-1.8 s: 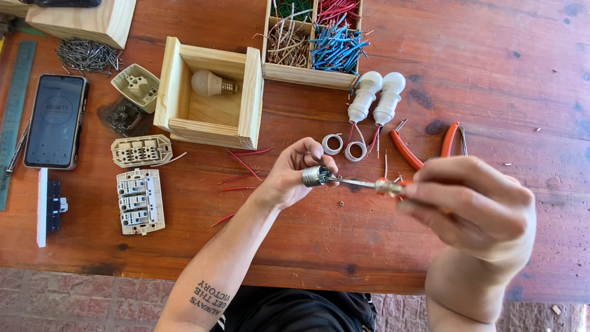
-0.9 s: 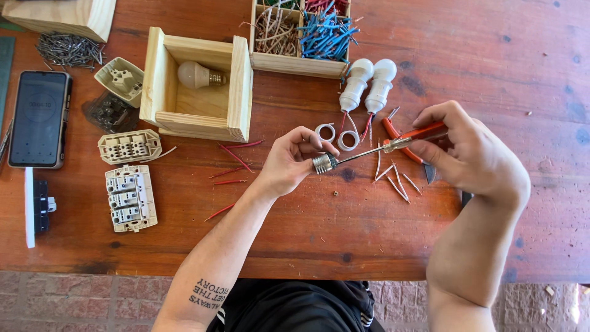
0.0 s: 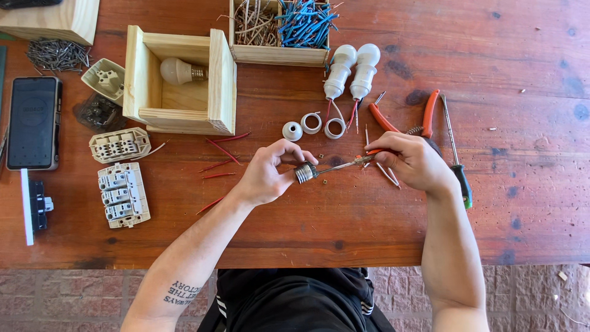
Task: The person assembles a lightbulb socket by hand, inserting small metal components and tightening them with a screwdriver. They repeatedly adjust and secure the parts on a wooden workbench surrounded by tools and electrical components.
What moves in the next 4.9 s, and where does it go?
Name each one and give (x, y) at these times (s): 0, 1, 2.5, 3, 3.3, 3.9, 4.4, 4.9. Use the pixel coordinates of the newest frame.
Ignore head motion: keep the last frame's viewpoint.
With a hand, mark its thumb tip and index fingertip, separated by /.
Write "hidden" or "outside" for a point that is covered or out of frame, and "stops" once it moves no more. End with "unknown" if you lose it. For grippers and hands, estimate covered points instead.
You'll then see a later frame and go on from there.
threaded metal lightbulb socket: (306, 172) (302, 171) (297, 173) (289, 165) (288, 158) (284, 162) (301, 155) (312, 157)
red and clear handled screwdriver: (360, 160) (355, 164) (347, 164) (336, 164) (335, 160) (331, 166) (336, 159) (343, 156)
left hand: (309, 175)/(302, 163) (306, 172)/(300, 160) (295, 172)/(296, 163) (283, 165)/(279, 154) (279, 159)/(277, 155) (282, 157)/(294, 147) (301, 153)/(314, 146) (311, 152)/(319, 144)
right hand: (374, 154)/(367, 148) (360, 176)/(358, 148) (351, 176)/(350, 151) (340, 174)/(340, 157) (339, 171)/(338, 155) (338, 171)/(327, 162) (341, 165)/(328, 153) (340, 167)/(338, 147)

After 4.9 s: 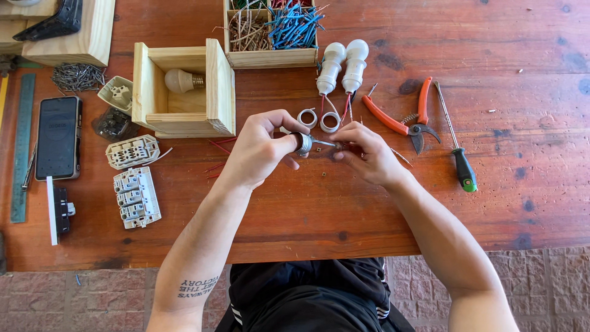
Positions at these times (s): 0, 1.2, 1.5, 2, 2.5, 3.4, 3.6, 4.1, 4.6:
threaded metal lightbulb socket: (303, 145) (296, 153) (297, 154) (298, 158) (299, 160) (310, 167) (313, 173) (308, 172) (310, 180)
red and clear handled screwdriver: (336, 145) (333, 151) (333, 151) (334, 151) (335, 155) (332, 163) (333, 171) (339, 163) (343, 155)
left hand: (301, 140)/(309, 132) (294, 149)/(302, 140) (294, 150)/(301, 141) (296, 154)/(303, 144) (297, 155)/(304, 145) (306, 164)/(315, 156) (308, 169)/(319, 163) (305, 170)/(317, 162) (314, 182)/(314, 173)
right hand: (334, 156)/(330, 136) (332, 165)/(330, 137) (331, 165)/(329, 137) (336, 154)/(326, 142) (337, 162)/(329, 150) (333, 164)/(328, 162) (335, 172)/(330, 177) (338, 165)/(343, 163) (323, 192)/(329, 172)

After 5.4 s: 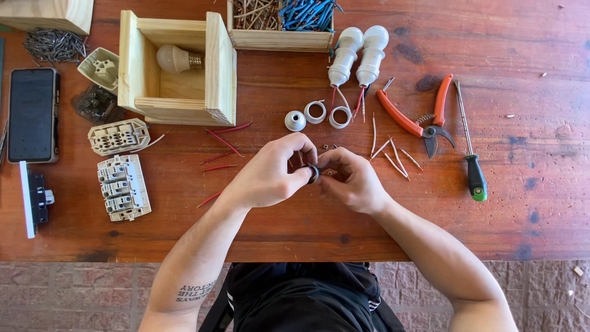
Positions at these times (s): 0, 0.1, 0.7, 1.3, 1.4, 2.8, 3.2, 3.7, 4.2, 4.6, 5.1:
threaded metal lightbulb socket: (313, 173) (313, 173) (321, 172) (320, 178) (321, 180) (320, 189) (317, 183) (316, 180) (303, 194) (311, 207) (308, 210)
red and clear handled screwdriver: hidden hidden hidden hidden hidden (336, 162) (340, 165) (346, 170) (343, 168) (358, 182) (368, 240)
left hand: (310, 172)/(315, 165) (310, 169)/(315, 162) (305, 187)/(311, 179) (314, 176)/(315, 178) (314, 177)/(316, 179) (311, 181)/(312, 193) (313, 185)/(312, 187) (319, 199)/(320, 184) (299, 208)/(304, 197) (313, 217)/(312, 210) (308, 220)/(309, 212)
right hand: (318, 181)/(320, 167) (319, 179)/(322, 166) (323, 178)/(327, 166) (315, 187)/(325, 176) (317, 187)/(326, 177) (322, 196)/(330, 186) (320, 191)/(325, 181) (327, 195)/(329, 176) (328, 201)/(323, 185) (368, 200)/(371, 182) (401, 276)/(410, 268)

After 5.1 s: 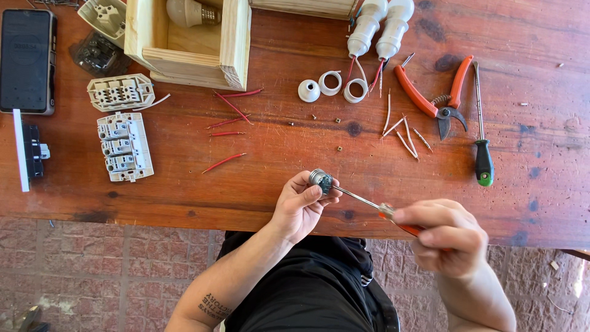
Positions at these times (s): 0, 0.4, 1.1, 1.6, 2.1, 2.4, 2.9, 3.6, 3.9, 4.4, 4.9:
threaded metal lightbulb socket: (321, 181) (321, 179) (323, 178) (323, 188) (320, 189) (323, 189) (324, 189) (322, 189) (321, 187) (323, 186) (293, 168)
red and clear handled screwdriver: (385, 211) (374, 208) (380, 197) (382, 196) (378, 196) (379, 195) (377, 194) (377, 193) (377, 192) (377, 189) (370, 141)
left hand: (320, 191)/(321, 183) (316, 184)/(320, 181) (325, 187)/(327, 180) (334, 201)/(330, 190) (330, 201)/(326, 191) (332, 202)/(329, 192) (334, 202)/(331, 192) (330, 201)/(328, 190) (331, 200)/(329, 189) (331, 200)/(328, 187) (291, 176)/(294, 168)
right hand: (419, 246)/(427, 240) (400, 246)/(404, 239) (392, 222)/(413, 197) (396, 202)/(391, 190) (380, 205)/(382, 188) (379, 205)/(381, 191) (380, 196)/(374, 189) (376, 208)/(382, 188) (378, 207)/(380, 187) (381, 185)/(376, 184) (357, 152)/(359, 145)

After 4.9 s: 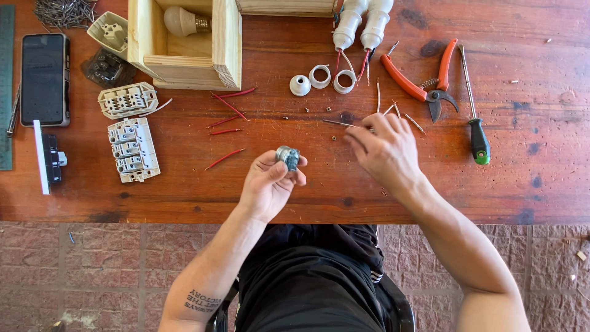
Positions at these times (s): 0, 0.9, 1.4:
threaded metal lightbulb socket: (288, 158) (298, 169) (295, 169)
red and clear handled screwdriver: (361, 128) (349, 129) (349, 129)
left hand: (287, 165)/(289, 157) (302, 178)/(303, 172) (302, 178)/(301, 174)
right hand: (350, 140)/(352, 134) (309, 171)/(308, 169) (310, 174)/(307, 172)

